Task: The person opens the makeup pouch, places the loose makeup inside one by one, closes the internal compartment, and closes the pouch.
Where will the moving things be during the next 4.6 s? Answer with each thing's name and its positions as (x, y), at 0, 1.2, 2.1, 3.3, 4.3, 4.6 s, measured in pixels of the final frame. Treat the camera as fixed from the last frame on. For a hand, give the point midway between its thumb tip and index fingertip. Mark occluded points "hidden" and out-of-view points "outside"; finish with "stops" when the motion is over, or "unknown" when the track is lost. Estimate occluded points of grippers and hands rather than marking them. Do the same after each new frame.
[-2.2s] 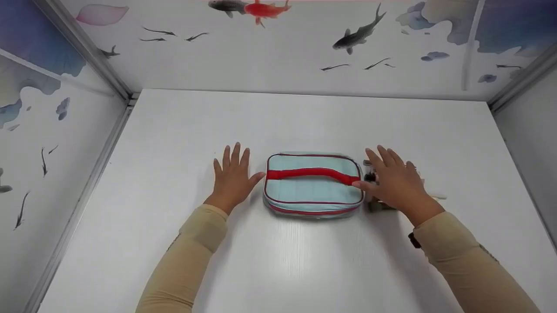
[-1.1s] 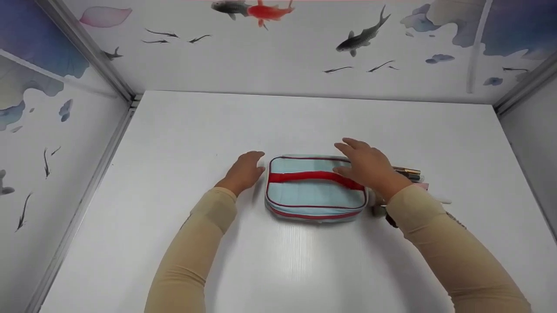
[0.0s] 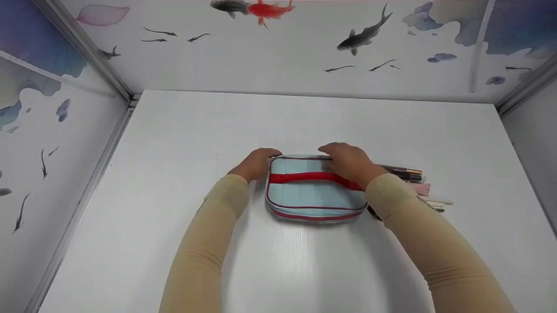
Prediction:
left hand: (281, 161) (277, 163) (276, 163) (270, 175) (268, 206) (273, 219)

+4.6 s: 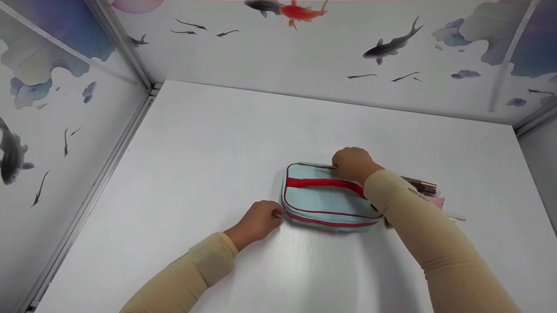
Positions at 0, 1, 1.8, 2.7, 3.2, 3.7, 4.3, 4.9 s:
light blue makeup pouch with red trim and lining: (331, 197) (330, 203) (325, 201) (323, 189) (322, 183) (318, 184) (316, 179) (316, 168)
left hand: (287, 218) (287, 200) (283, 181) (293, 197) (299, 211) (288, 203) (278, 183) (278, 186)
right hand: (339, 171) (349, 182) (350, 191) (351, 182) (351, 178) (350, 180) (344, 185) (343, 178)

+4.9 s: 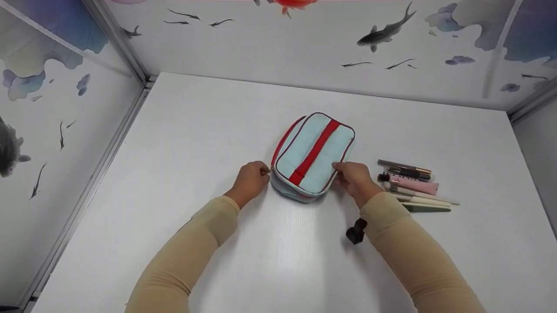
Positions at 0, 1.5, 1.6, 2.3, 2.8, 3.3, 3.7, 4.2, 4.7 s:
light blue makeup pouch with red trim and lining: (312, 156) (308, 148) stops
left hand: (274, 175) (295, 192) (293, 191) (290, 186) (293, 182) (294, 187) (289, 187) (279, 184) (258, 151)
right hand: (339, 166) (326, 161) (324, 162) (318, 165) (315, 164) (315, 164) (314, 165) (316, 169) (321, 171)

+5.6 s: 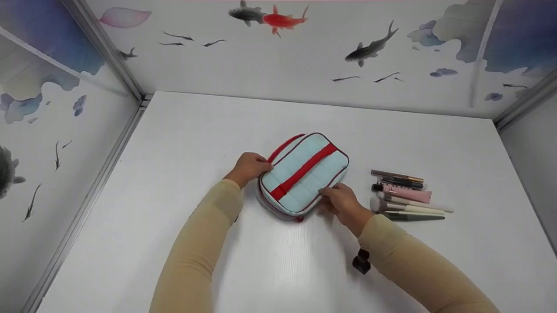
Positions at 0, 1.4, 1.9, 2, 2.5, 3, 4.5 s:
light blue makeup pouch with red trim and lining: (303, 176) (305, 186) (306, 191) stops
left hand: (274, 167) (285, 202) (295, 215) (298, 218) (279, 202) (259, 160) (285, 153)
right hand: (325, 189) (333, 180) (332, 177) (331, 177) (344, 177) (354, 202) (340, 221)

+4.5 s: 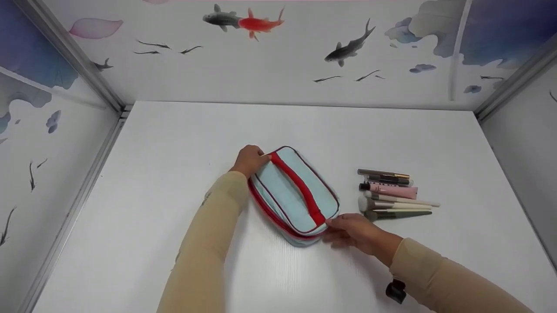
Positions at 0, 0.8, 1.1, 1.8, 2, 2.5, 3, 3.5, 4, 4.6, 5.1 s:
left hand: (271, 157) (257, 175) (254, 183) (257, 197) (257, 196) (251, 190) (248, 197) (251, 195) (254, 194) (254, 185) (256, 171)
right hand: (329, 223) (340, 201) (343, 196) (346, 196) (346, 196) (352, 196) (354, 198) (351, 198) (349, 198) (352, 191) (352, 183)

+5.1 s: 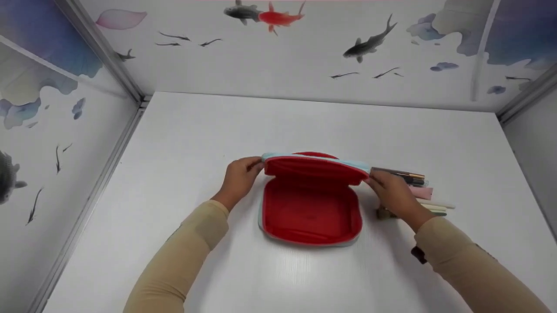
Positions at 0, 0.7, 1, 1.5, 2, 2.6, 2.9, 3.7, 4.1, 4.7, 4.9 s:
left hand: (270, 164) (272, 153) (274, 151) (275, 152) (273, 153) (273, 155) (274, 156) (276, 153) (277, 157) stops
right hand: (366, 181) (365, 170) (364, 168) (362, 168) (360, 169) (358, 171) (358, 170) (367, 167) (380, 180) (394, 200) (396, 208)

